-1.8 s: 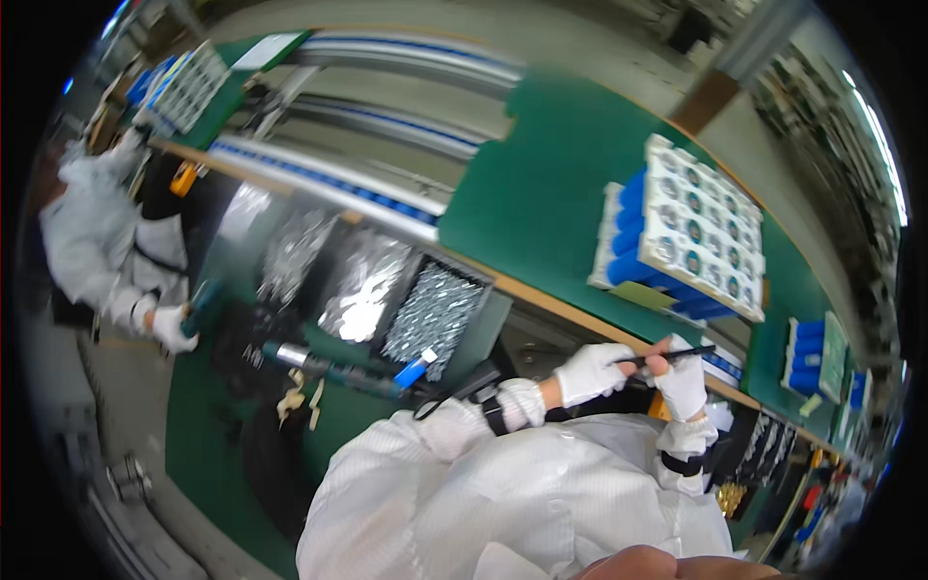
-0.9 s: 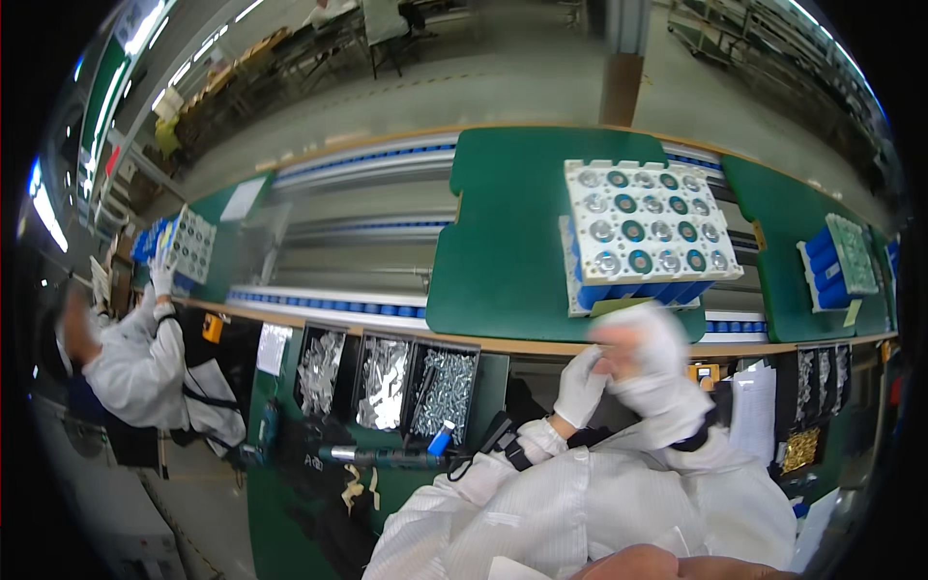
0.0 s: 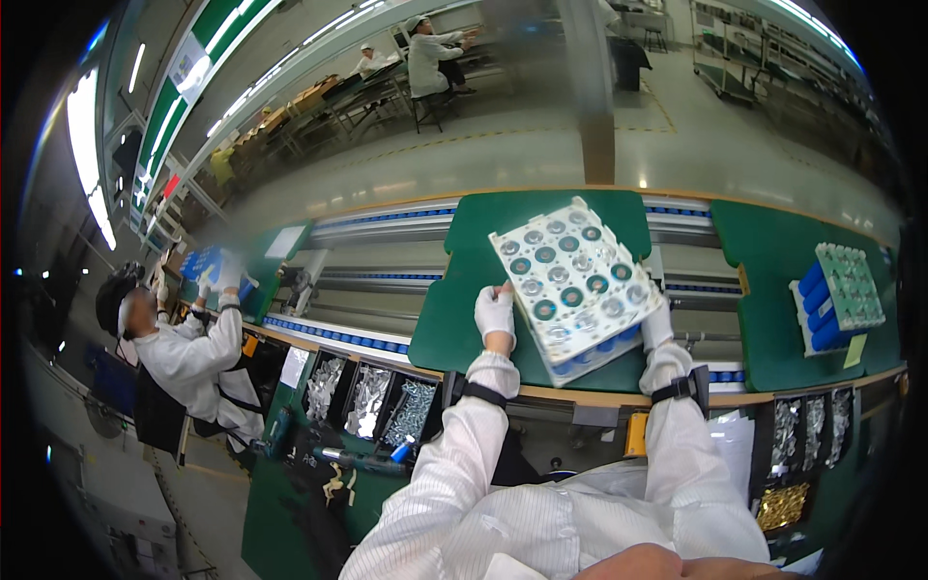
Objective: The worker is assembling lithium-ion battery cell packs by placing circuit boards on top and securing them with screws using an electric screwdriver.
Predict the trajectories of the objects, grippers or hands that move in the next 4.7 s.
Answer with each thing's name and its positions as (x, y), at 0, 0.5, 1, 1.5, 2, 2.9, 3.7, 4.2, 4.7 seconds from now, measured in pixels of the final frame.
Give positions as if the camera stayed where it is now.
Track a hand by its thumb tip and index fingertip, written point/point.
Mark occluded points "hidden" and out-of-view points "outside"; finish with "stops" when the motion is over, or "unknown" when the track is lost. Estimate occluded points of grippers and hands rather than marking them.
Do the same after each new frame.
blue battery pack with white holders: (574, 287) (568, 290) (585, 297) (569, 278) (552, 251) (574, 315) (580, 270) (566, 273) (566, 273)
left hand: (506, 284)/(505, 295) (547, 360)/(513, 336) (525, 324)/(506, 315) (499, 301)/(511, 294) (501, 294)/(503, 294) (501, 337)/(498, 337) (527, 262)/(516, 236) outside outside
right hand: (627, 297)/(620, 296) (617, 277)/(608, 271) (666, 278)/(644, 271) (643, 249)/(648, 256) (610, 212)/(628, 226) (657, 320)/(657, 313) (628, 238)/(632, 248) (632, 234)/(643, 242) (627, 231)/(635, 243)

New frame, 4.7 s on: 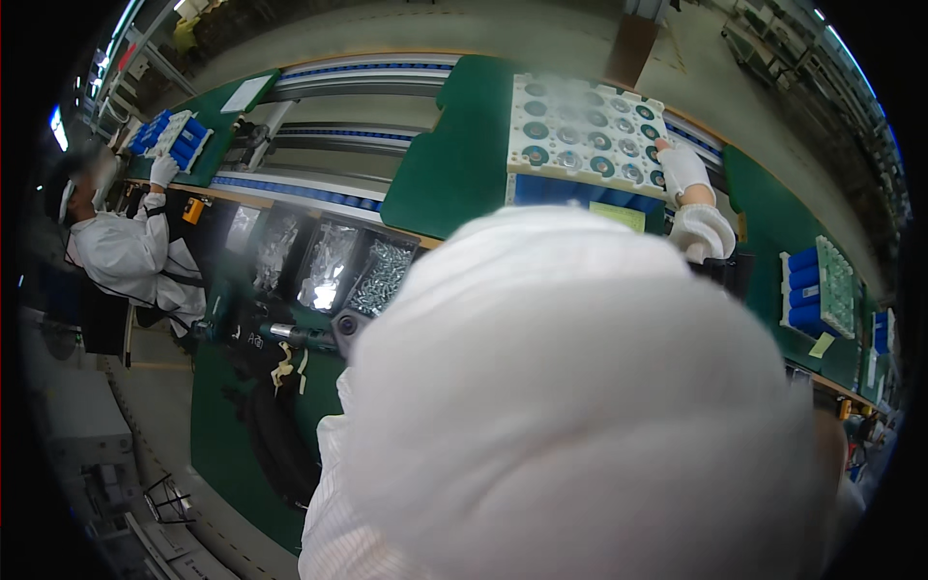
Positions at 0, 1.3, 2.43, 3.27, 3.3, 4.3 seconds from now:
left hand: outside/(668, 563) outside outside outside outside outside/(607, 549)
right hand: (656, 139)/(657, 154) (832, 471)/(857, 455) unknown

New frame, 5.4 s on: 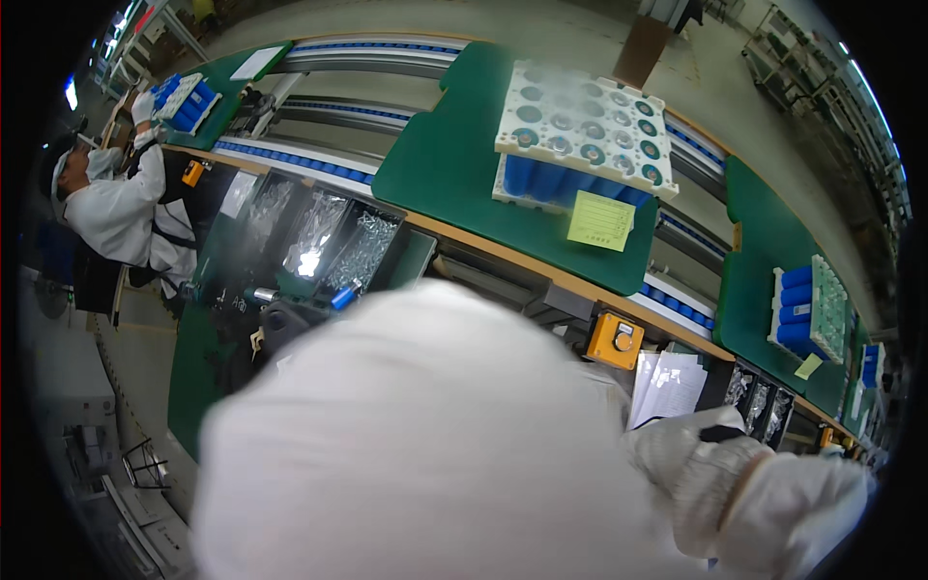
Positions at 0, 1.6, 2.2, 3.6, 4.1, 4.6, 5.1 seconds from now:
green circuit board: hidden outside outside outside outside outside (675, 575)
white papers in a plastic sleeve: (667, 389) (667, 389) (667, 389) (667, 389) (663, 408) (675, 426) (675, 427)
left hand: (619, 556)/(651, 500) (297, 249)/(294, 244) (298, 237)/(296, 231) (610, 420)/(600, 414) (641, 406)/(630, 407) (648, 411)/(635, 416) (631, 418)/(613, 425)
right hand: outside/(772, 579) (584, 211)/(575, 215) (587, 203)/(573, 217) (704, 473)/(725, 467) (690, 438)/(707, 436) (702, 458)/(722, 455) outside

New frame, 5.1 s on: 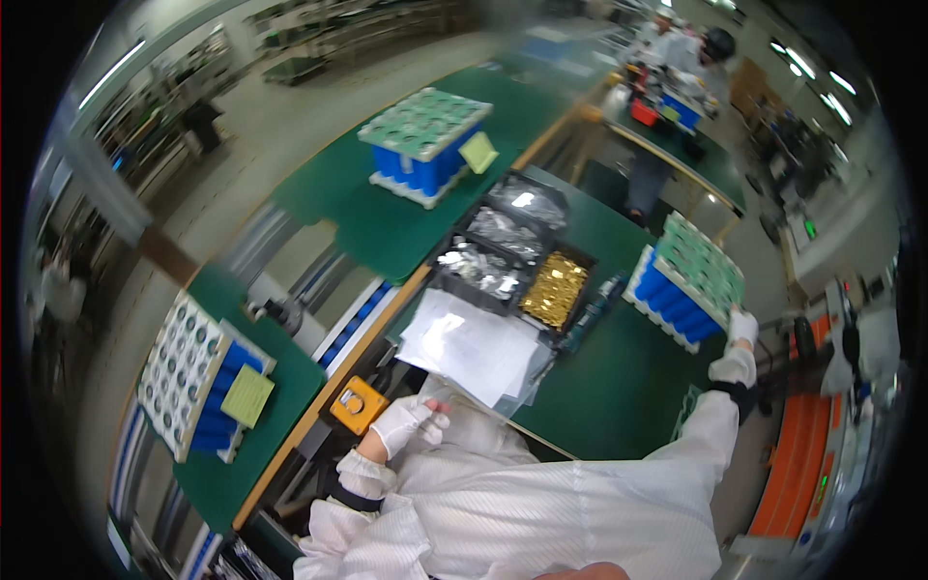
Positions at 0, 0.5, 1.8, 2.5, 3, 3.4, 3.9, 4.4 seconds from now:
green circuit board: (614, 415) (371, 314) (189, 362) (198, 380) (200, 390) stops
left hand: (440, 400)/(451, 413) (307, 428)/(276, 379) (178, 411)/(177, 398) (181, 424)/(187, 418) (209, 502)/(204, 496) outside outside outside
right hand: (740, 305)/(742, 313) (538, 207)/(530, 191) (228, 301)/(221, 282) (244, 310)/(256, 318) (260, 288)/(264, 297) (260, 288)/(265, 298) (257, 290)/(260, 294) (252, 548)/(248, 547)

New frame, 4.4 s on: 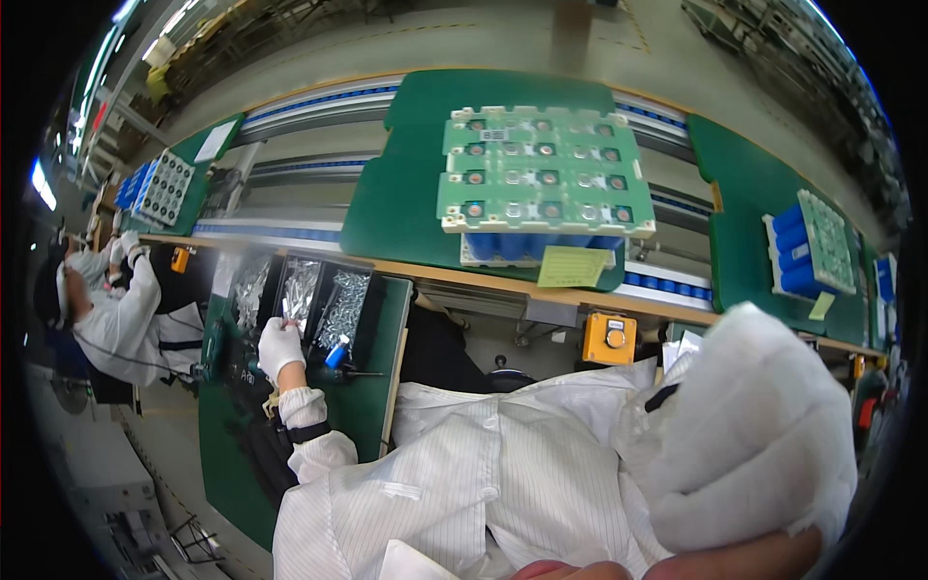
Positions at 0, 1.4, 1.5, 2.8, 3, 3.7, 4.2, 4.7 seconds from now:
small bunch of silver metal strips: hidden (305, 303) (304, 302) (277, 309) (292, 304) (275, 302) (307, 296) (341, 182)
left hand: (290, 327)/(286, 330) (302, 303)/(297, 305) (304, 302)/(297, 304) (268, 307)/(271, 304) (295, 306)/(292, 303) (267, 299)/(273, 298) (310, 297)/(302, 299) (326, 187)/(343, 193)
right hand: (688, 516)/(660, 500) (546, 155)/(547, 167) (547, 156)/(548, 168) unknown

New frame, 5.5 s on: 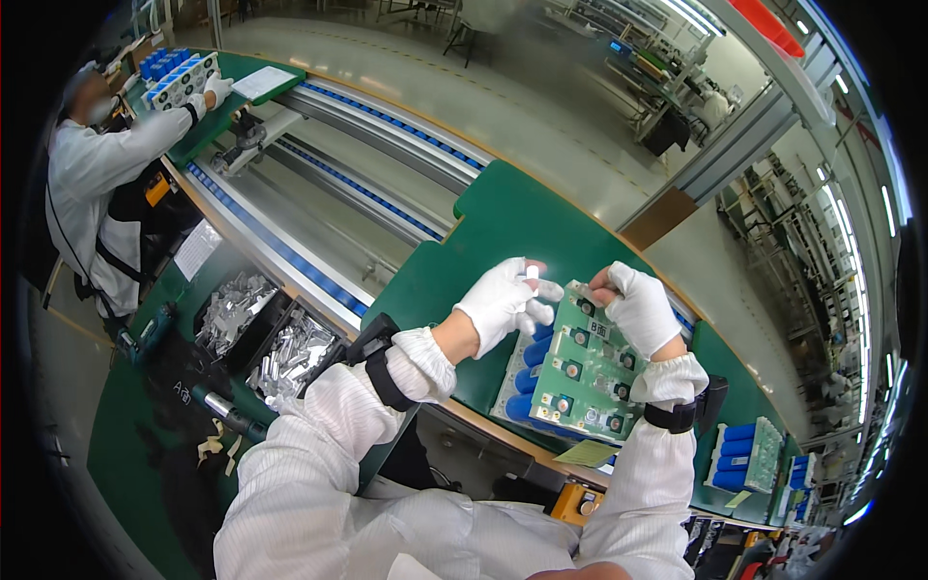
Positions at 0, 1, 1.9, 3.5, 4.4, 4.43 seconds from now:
small bunch of silver metal strips: (532, 274) (553, 285) (564, 300) (533, 268) (563, 288) (563, 288)
left hand: (542, 280)/(544, 272) (549, 283)/(547, 293) (559, 299)/(563, 292) (535, 276)/(539, 269) (555, 287)/(556, 294) (556, 287)/(557, 293)
right hand: (594, 295)/(596, 285) (585, 304)/(591, 294) (583, 298)/(594, 288) (579, 347)/(575, 341) (568, 366)/(574, 359) (569, 366)/(574, 359)

